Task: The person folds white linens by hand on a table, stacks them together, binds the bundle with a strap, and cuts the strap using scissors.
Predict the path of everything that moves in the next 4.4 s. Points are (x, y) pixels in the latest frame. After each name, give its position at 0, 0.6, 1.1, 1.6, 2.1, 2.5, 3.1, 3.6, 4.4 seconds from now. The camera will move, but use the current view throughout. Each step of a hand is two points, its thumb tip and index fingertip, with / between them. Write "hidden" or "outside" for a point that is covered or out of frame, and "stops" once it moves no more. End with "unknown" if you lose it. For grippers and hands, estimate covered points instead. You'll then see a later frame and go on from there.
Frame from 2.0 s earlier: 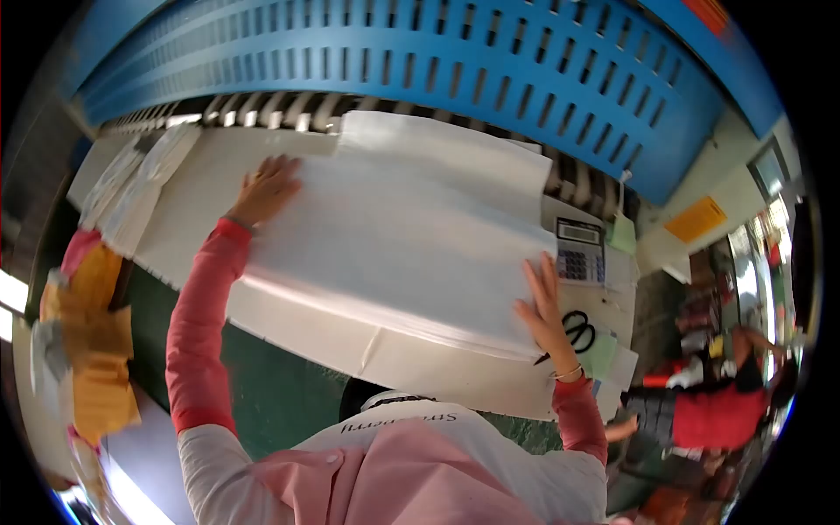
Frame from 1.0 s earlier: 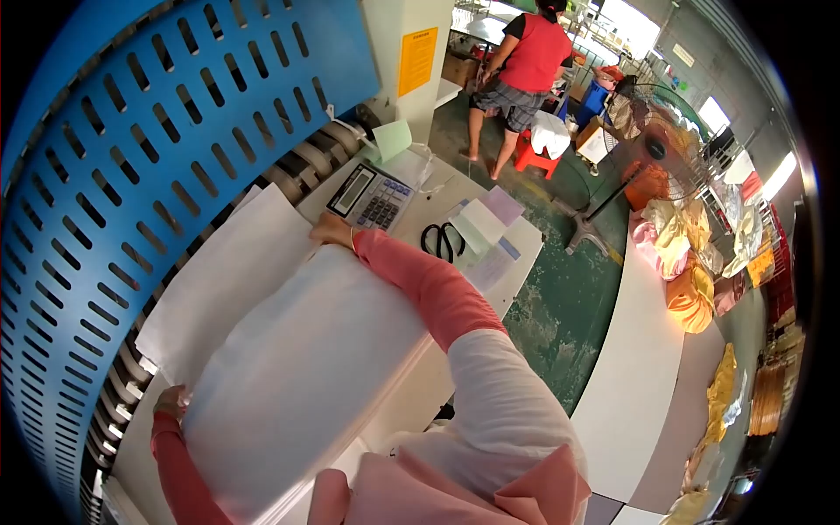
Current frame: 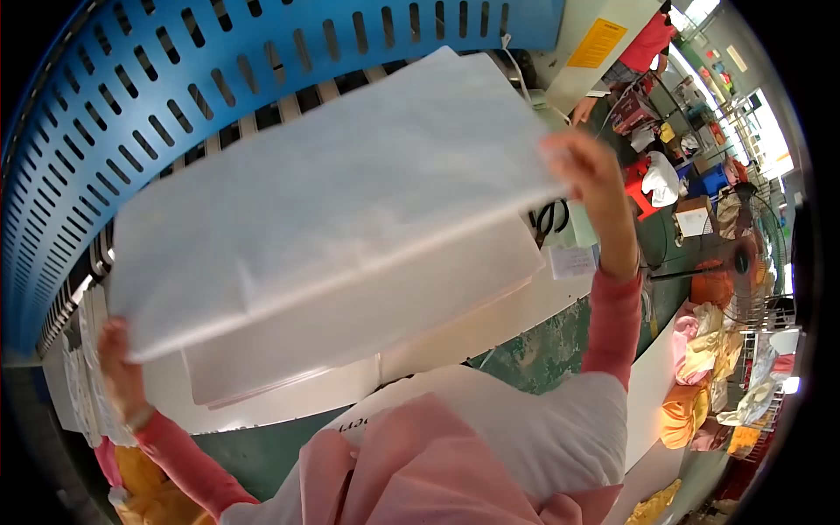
stack of folded white linens: (374, 315) (374, 315) (319, 318) (296, 321) (316, 359) stops
white linen piece: (335, 203) (318, 295) (271, 293) (257, 321) (302, 362) stops
white linen piece with yellow print: hidden hidden hidden (254, 126) (254, 126) (296, 170) (319, 254) (335, 250) (267, 60)
left hand: (109, 337)/(114, 323) (188, 378)/(174, 356) (220, 316)/(196, 279) (187, 298)/(186, 281) (162, 252)/(170, 245) (227, 227)/(225, 236) (194, 227)/(213, 249) (189, 218)/(190, 199) unknown
right hand: (554, 160)/(544, 147) (527, 255)/(522, 234) (460, 231)/(458, 183) (468, 209)/(459, 189) (473, 152)/(480, 134) (383, 116)/(389, 116) (469, 134)/(461, 164) (462, 125)/(456, 117) outside

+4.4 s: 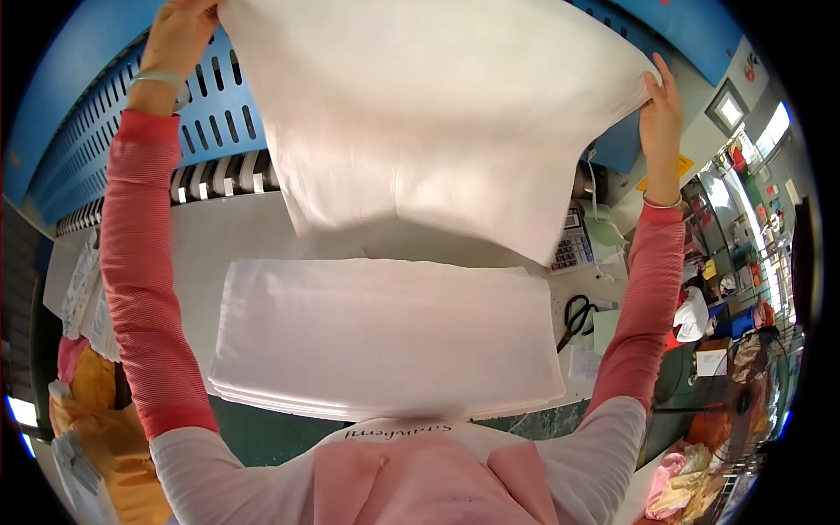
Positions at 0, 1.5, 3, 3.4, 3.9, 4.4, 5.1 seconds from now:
white linen piece with yellow print: (427, 112) (415, 284) (388, 343) (319, 341) stops
left hand: outside (287, 203)/(283, 209) (325, 342)/(320, 294) (300, 327)/(288, 282) (261, 318)/(253, 273) (256, 309)/(245, 269) unknown
right hand: (650, 75)/(650, 56) (561, 228)/(552, 226) (456, 373)/(456, 322) (501, 332)/(504, 292) (515, 321)/(537, 288) stops

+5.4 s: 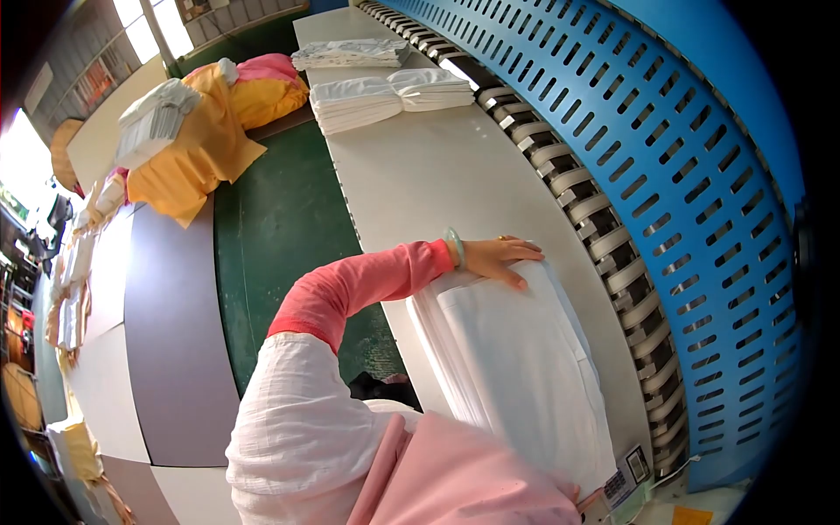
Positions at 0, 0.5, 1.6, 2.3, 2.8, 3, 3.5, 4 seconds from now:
left hand: (522, 288)/(542, 257) (522, 289)/(541, 259) (521, 288)/(542, 260) (521, 287)/(541, 259) (522, 286)/(541, 259) (522, 287)/(542, 260) (520, 285)/(539, 258) (379, 265)/(402, 258)

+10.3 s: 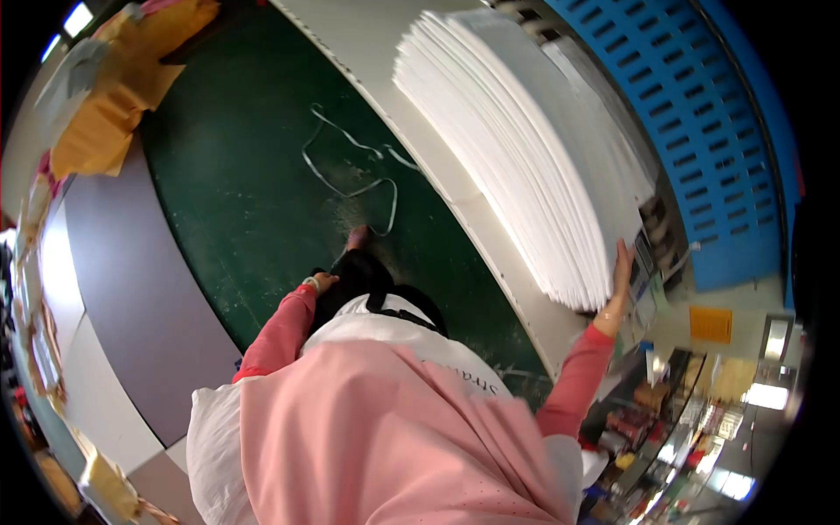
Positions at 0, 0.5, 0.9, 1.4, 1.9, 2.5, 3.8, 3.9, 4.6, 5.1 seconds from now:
left hand: (339, 277)/(333, 278) (329, 288)/(326, 289) (328, 288)/(324, 289) (326, 287)/(326, 288) (324, 287)/(326, 285) (323, 285)/(329, 279) (307, 300)/(309, 302) (294, 304)/(297, 307) (572, 227)/(583, 236) (610, 206)/(608, 228)
right hand: (620, 242)/(628, 242) (620, 280)/(590, 265) (619, 281)/(588, 267) (620, 282)/(584, 270) (618, 284)/(583, 271) (617, 285)/(586, 271) (559, 280)/(593, 246) (567, 277)/(596, 239) (625, 250)/(648, 205) (643, 285)/(645, 278)

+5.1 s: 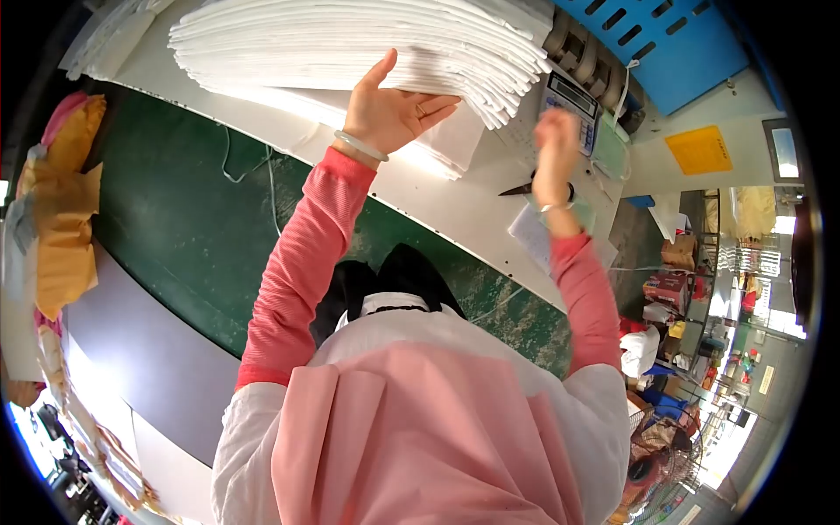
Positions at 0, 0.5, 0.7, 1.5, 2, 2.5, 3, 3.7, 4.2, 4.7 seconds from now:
stack of folded white linens: (367, 52) (364, 56) (367, 54) (366, 55) (358, 68) (360, 66) (359, 73) (360, 66) stops
left hand: (390, 51)/(442, 77) (395, 53)/(441, 82) (399, 53)/(441, 82) (400, 58)/(440, 88) (388, 93)/(419, 108) (388, 115)/(406, 126) (397, 136)/(415, 146) (406, 92)/(433, 110) (392, 114)/(423, 129) (393, 112)/(426, 117)
right hand: (542, 121)/(544, 111) (474, 126)/(478, 116) (475, 126)/(479, 115) (483, 121)/(480, 118) (470, 152)/(468, 141) (478, 141)/(472, 135) (469, 158)/(465, 149) (467, 175)/(474, 159) (481, 134)/(479, 130) (518, 132)/(479, 136)

